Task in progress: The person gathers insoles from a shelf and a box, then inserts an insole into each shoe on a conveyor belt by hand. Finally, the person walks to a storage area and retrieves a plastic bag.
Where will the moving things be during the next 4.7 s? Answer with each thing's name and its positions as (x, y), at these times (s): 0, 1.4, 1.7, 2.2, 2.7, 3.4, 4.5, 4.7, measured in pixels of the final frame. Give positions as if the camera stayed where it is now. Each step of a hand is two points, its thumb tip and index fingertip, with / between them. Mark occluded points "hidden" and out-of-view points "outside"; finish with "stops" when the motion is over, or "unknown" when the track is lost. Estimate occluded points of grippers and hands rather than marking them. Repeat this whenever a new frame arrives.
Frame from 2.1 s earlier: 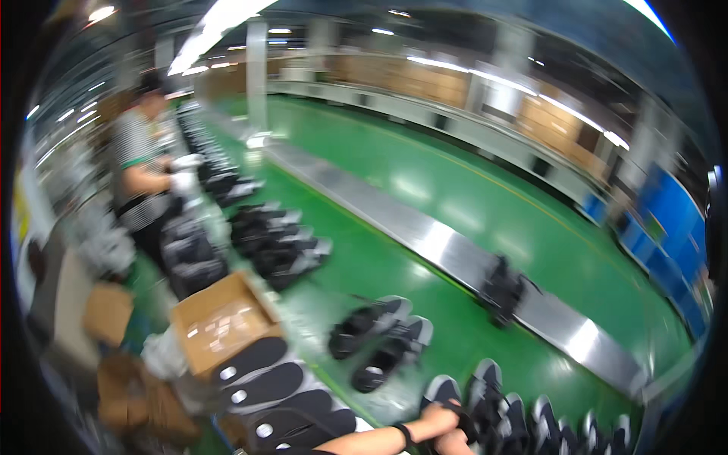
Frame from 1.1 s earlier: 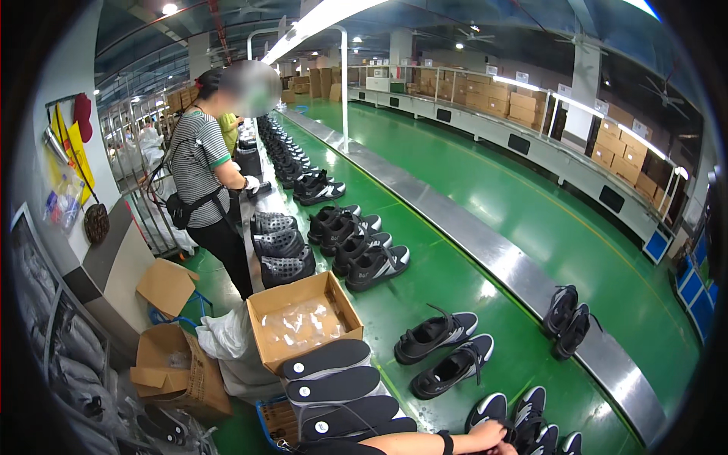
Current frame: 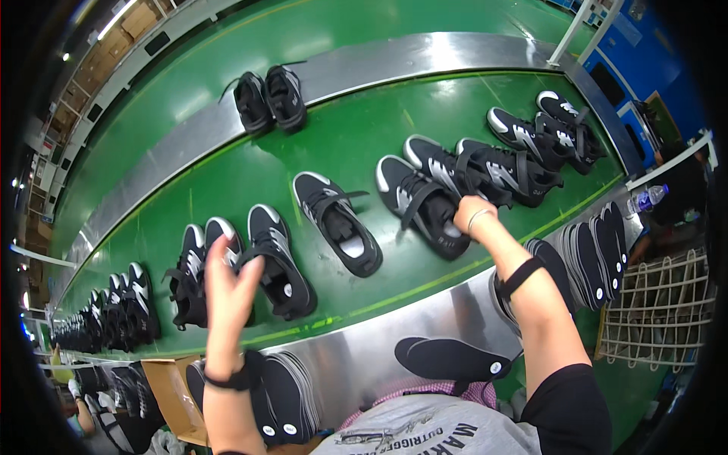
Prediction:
black and grey strap sneaker: (338, 224) (359, 238) (370, 244) (380, 241) (376, 239) (348, 251) (313, 242) (313, 242)
black insole with white sticker: (453, 359) (402, 282) (408, 257) hidden hidden hidden hidden hidden
black insole with white sticker: hidden (451, 353) (451, 353) (451, 353) (451, 353) (451, 353) (461, 341) (466, 332)
left hand: (257, 264)/(229, 235) (367, 233)/(368, 232) (373, 224)/(370, 223) (381, 221)/(376, 225) (382, 217)/(377, 219) (353, 238)/(349, 230) (229, 326)/(198, 305) (362, 286)/(345, 255)
right hand: (453, 216)/(461, 213) (379, 270)/(385, 263) (432, 287)/(432, 264) (407, 261)/(402, 251) (420, 287)/(419, 265) (378, 246)/(377, 252) (463, 360)/(463, 326) (466, 350)/(467, 316)

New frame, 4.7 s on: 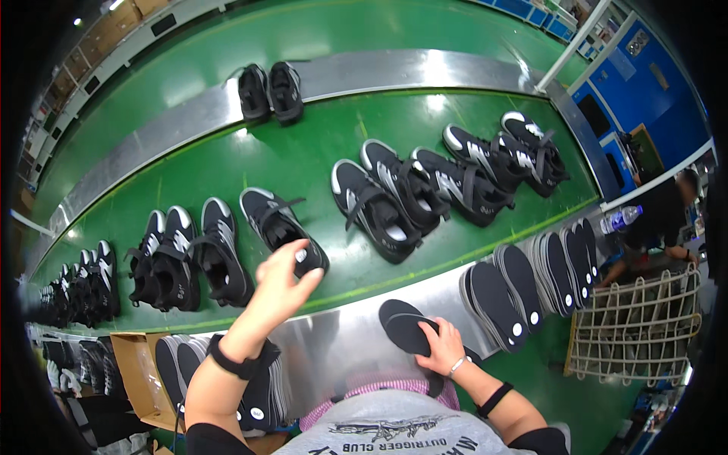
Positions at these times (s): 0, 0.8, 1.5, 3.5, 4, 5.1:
black and grey strap sneaker: (254, 93) (254, 93) (255, 91) (343, 212) stops
black and grey strap sneaker: (286, 92) (286, 92) (294, 103) (396, 216) (405, 222) (407, 222)
black and grey strap sneaker: (373, 210) (423, 158) stops
black insole with white sticker: (419, 338) hidden hidden (444, 260) (431, 237) (431, 242)
left hand: (314, 273)/(303, 241) (417, 167)/(406, 154) (281, 134)/(269, 132) (419, 208)/(407, 209) (416, 210)/(409, 217) (415, 208)/(406, 211)
right hand: (419, 356)/(422, 323) (443, 192)/(447, 171) (432, 195)/(432, 178) (418, 251)/(427, 239) (447, 257)/(451, 255) (447, 268)/(446, 258)

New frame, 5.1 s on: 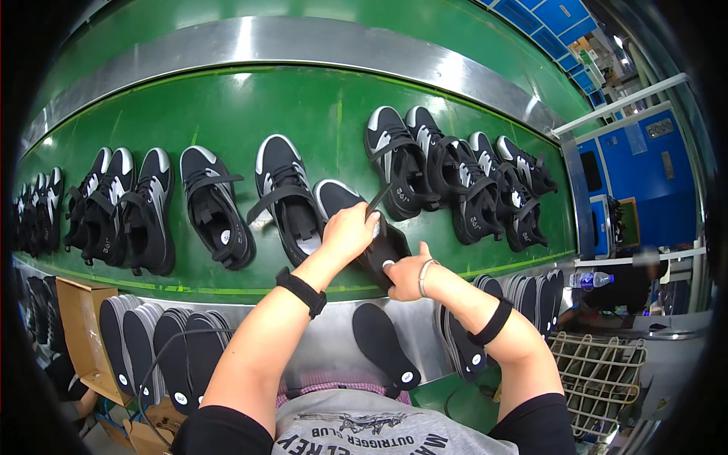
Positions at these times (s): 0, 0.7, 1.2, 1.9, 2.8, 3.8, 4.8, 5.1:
black and grey strap sneaker: (288, 199) (288, 199) (288, 199) (272, 205) (297, 230) (291, 223) (303, 243) (267, 214)
black and grey strap sneaker: (362, 230) (370, 237) (345, 238) stops
black insole with white sticker: (386, 346) (386, 346) (386, 346) (383, 335) (323, 250) hidden hidden (294, 235)
left hand: (375, 215)/(365, 214) (384, 220)/(375, 221) (321, 317)/(327, 304) (296, 235)/(281, 205) (312, 207)/(309, 208) (310, 207)/(304, 210) (329, 209)/(324, 220) (277, 190)/(276, 189)
right hand: (394, 291)/(396, 278) (388, 234)/(389, 240) (399, 332)/(400, 324) (392, 359)/(401, 337) (339, 256)/(341, 251) (326, 264)/(326, 258) (334, 218)/(334, 223) (337, 211)/(333, 218)

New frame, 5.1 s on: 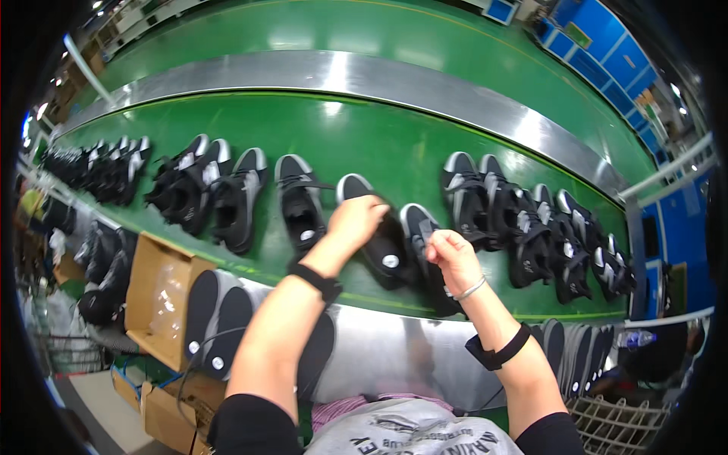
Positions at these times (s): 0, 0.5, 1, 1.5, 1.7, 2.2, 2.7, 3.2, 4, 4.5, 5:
black and grey strap sneaker: (373, 231) (387, 238) (378, 220) (375, 234) stops
black and grey strap sneaker: (427, 253) (442, 256) (415, 226) (404, 224) stops
black and grey strap sneaker: (466, 200) (466, 200) (466, 200) (462, 202) (461, 221) (462, 258) (465, 263) (448, 264) (449, 265) (451, 272) (455, 246)
black and grey strap sneaker: (498, 200) (498, 200) (498, 200) (495, 210) (495, 234) (493, 257) stops
black insole with white sticker: hidden hidden (554, 365) (542, 363) (543, 363) (540, 360) (498, 291) (468, 288) (464, 295) (462, 298) (454, 269)
left hand: (386, 214)/(383, 213) (281, 261)/(283, 257) (408, 258)/(413, 227) (485, 250)/(486, 229) (475, 268)/(476, 252) (464, 287)/(465, 264) (480, 252)/(474, 246) (468, 251)/(460, 252) (473, 252)/(465, 253) (471, 253)/(465, 256) (495, 259)/(491, 250)
right hand: (434, 239)/(429, 245) (439, 309)/(446, 294) (406, 285)/(416, 256) (508, 380)/(526, 367) (511, 382)/(528, 372) (519, 381)/(535, 372) (504, 319)/(503, 315) (465, 307)/(478, 296) (462, 298)/(462, 298) (466, 279)/(460, 282) (496, 307)/(489, 313)

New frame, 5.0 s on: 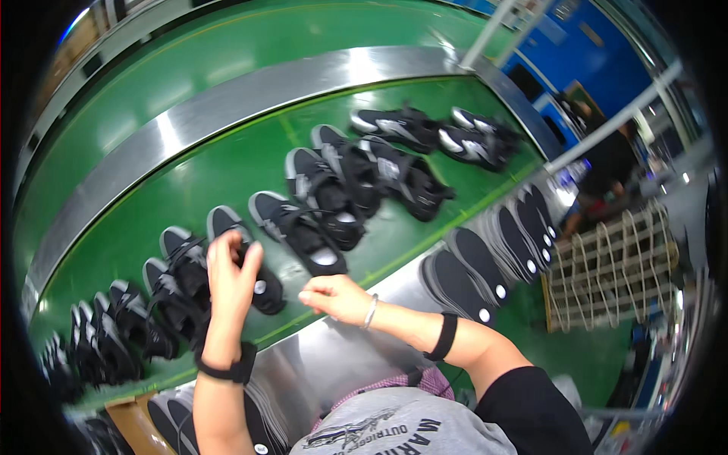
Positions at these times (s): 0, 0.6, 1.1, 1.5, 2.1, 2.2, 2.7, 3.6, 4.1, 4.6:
black and grey strap sneaker: (298, 235) (298, 235) (298, 235) (295, 246) (303, 255) (304, 259) (309, 255) (308, 259) (268, 224) (270, 234)
black insole with white sticker: (478, 265) (477, 261) (491, 243) (407, 274) (321, 268) (321, 267) hidden hidden hidden (287, 250)
left hand: (258, 256)/(252, 249) (121, 410)/(116, 414) (302, 268)/(255, 227) (298, 244)/(286, 232) (306, 241)/(304, 245) (304, 239)/(303, 241) (303, 235)/(298, 236) (307, 248)/(305, 241) (307, 217)/(298, 191) (365, 217)/(347, 197)
right hand: (301, 297)/(305, 305) (476, 280)/(483, 265) (484, 260)/(494, 253) (398, 273)/(405, 280) (354, 278)/(352, 258) (361, 277)/(361, 261) (334, 268)/(333, 265) (339, 274)/(334, 267) (422, 168)/(423, 149) (411, 169)/(410, 167)

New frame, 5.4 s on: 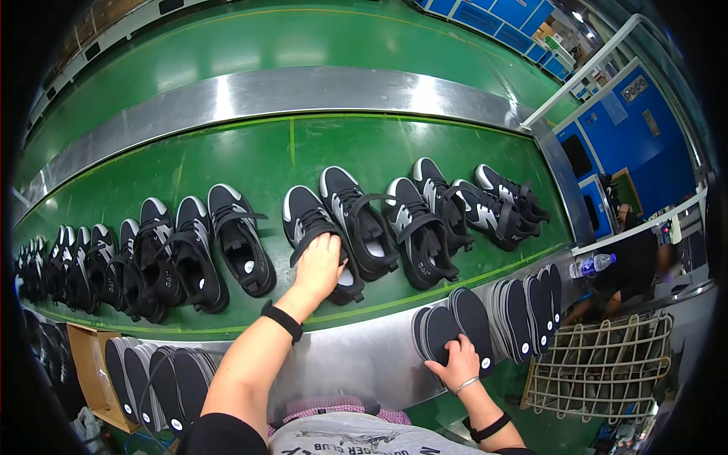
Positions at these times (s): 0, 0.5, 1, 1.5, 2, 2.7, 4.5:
black and grey strap sneaker: (320, 243) (324, 252) (324, 251) (335, 236) (333, 238) (331, 240) (337, 235)
black and grey strap sneaker: (442, 205) (442, 205) (442, 205) (442, 205) (442, 205) (448, 206) (513, 204)
black insole with white sticker: (446, 344) (451, 326) (433, 300) (453, 344) stops
left hand: (342, 262)/(334, 240) (326, 224)/(328, 233) (338, 245)/(311, 228) (365, 249)/(323, 214) unknown
right hand: (432, 360)/(449, 345) (442, 348)/(454, 340) (426, 327)/(438, 312) (440, 265)/(441, 247) (434, 229)/(434, 229) (478, 213)/(475, 212) (529, 216)/(531, 215)

